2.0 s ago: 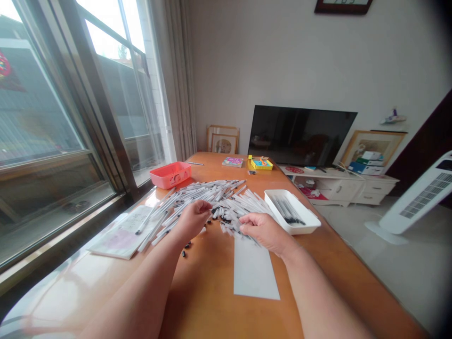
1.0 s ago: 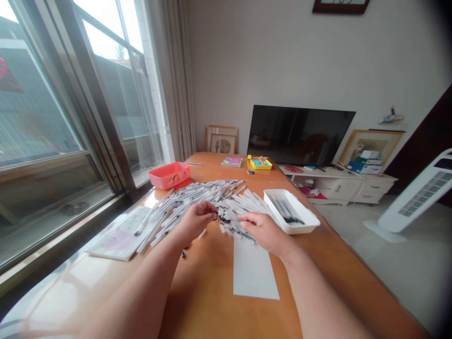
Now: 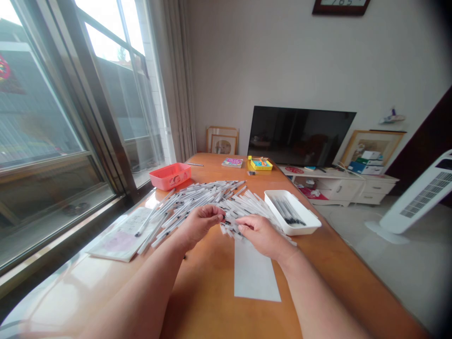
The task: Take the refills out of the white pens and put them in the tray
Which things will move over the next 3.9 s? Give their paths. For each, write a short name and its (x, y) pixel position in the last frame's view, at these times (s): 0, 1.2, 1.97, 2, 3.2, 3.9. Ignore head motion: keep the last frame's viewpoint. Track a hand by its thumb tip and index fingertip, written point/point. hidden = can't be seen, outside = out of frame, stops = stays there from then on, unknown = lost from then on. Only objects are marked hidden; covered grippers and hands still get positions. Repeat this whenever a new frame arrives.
left hand: (227, 217)/(226, 217) (219, 207)/(220, 216) stops
right hand: (240, 226)/(232, 223) (235, 226)/(227, 223) (233, 225)/(227, 230) (233, 225)/(227, 230) (233, 225)/(227, 231) (230, 227)/(228, 225)

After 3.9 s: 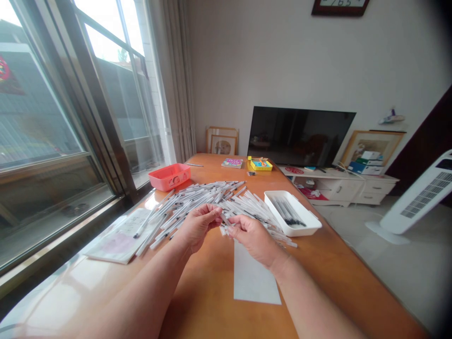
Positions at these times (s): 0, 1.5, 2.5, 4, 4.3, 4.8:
white translucent pen: (238, 225) (247, 216) (249, 215) (248, 210) stops
left hand: (222, 209)/(220, 215) (224, 218)/(224, 217) (213, 231)/(219, 227) (231, 218)/(232, 217) stops
right hand: (229, 228)/(227, 226) (246, 210)/(244, 212) (249, 208)/(248, 213) (251, 206)/(251, 208) stops

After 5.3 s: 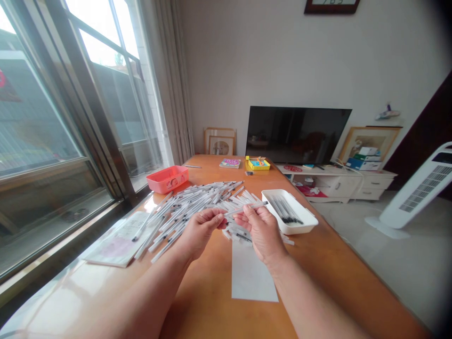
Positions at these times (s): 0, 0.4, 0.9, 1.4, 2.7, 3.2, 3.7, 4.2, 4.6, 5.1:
white translucent pen: (244, 210) (241, 208) (245, 202) (288, 199) (284, 203) hidden hidden hidden hidden hidden
left hand: (226, 216)/(228, 215) (220, 212)/(224, 212) (217, 208)/(219, 202) (214, 207)/(214, 205) (209, 206)/(210, 205) (197, 204)/(197, 202) (195, 225)/(200, 224) (193, 231)/(196, 232) (197, 221)/(198, 223) (210, 212)/(206, 205)
right hand: (246, 205)/(244, 209) (246, 203)/(245, 209) (273, 195)/(268, 196) (296, 204)/(295, 203) (283, 210)/(279, 217) (271, 203)/(269, 207) (254, 218)/(253, 221) (254, 217)/(253, 221) (254, 217)/(253, 221) (262, 222)/(259, 221)

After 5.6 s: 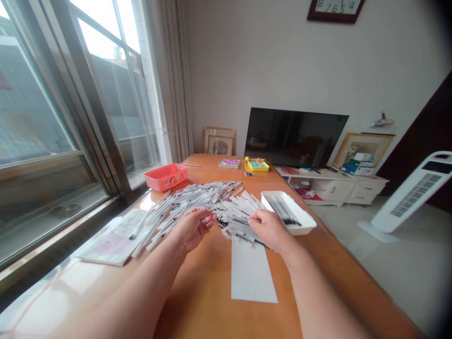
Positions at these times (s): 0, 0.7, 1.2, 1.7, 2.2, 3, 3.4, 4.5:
white translucent pen barrel: (211, 218) (227, 219) (225, 217) (223, 215) (221, 207) (240, 217) (243, 217) (227, 213)
thin pen refill: hidden hidden (249, 224) (248, 218) (255, 221) (274, 194) (270, 195) hidden
left hand: (212, 213)/(207, 211) (228, 221)/(228, 224) (227, 219)/(224, 222) (225, 217)/(224, 220) (222, 213)/(222, 214) (234, 227)/(234, 231) (235, 229)/(234, 233) (226, 219)/(226, 219)
right hand: (252, 222)/(250, 225) (256, 211)/(255, 215) (254, 223)/(256, 228) (257, 217)/(257, 218) (250, 224)/(250, 221) (263, 201)/(264, 202) (258, 204)/(259, 203) (258, 234)/(255, 232)

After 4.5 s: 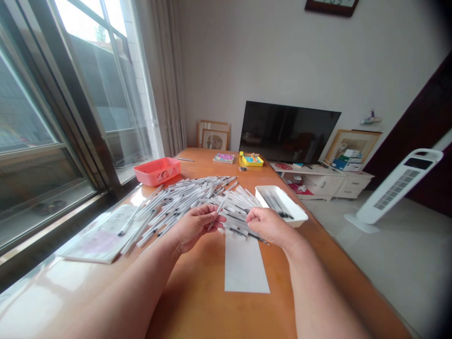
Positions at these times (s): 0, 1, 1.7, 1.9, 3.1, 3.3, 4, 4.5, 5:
white translucent pen barrel: (220, 207) (204, 201) (209, 203) (204, 199) (191, 196) (195, 197) (228, 210) (232, 213) (232, 214)
left hand: (219, 213)/(220, 213) (207, 205)/(206, 204) (213, 209)/(209, 210) (208, 205)/(204, 206) (199, 198)/(196, 201) (202, 199)/(199, 202) (224, 222)/(228, 223) (225, 226)/(228, 226) (225, 227)/(229, 227)
right hand: (252, 228)/(248, 226) (240, 235)/(236, 235) (226, 222)/(224, 225) (223, 226)/(218, 226) (215, 231)/(206, 233) (217, 224)/(208, 222) (247, 201)/(245, 195) (244, 206)/(240, 199) (242, 208)/(239, 202)

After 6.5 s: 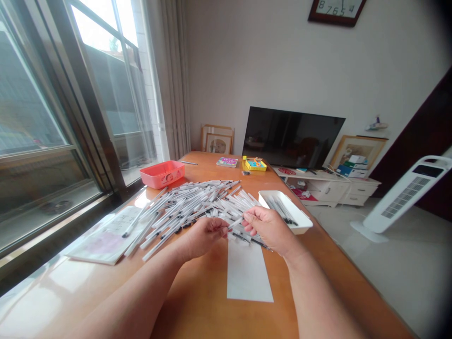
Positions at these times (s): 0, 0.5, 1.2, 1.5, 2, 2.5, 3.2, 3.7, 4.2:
right hand: (246, 215)/(244, 220) (245, 214)/(244, 217) (250, 206)/(247, 217) (245, 211)/(250, 223) (247, 209)/(246, 219) (251, 205)/(249, 220) (246, 208)/(249, 224) stops

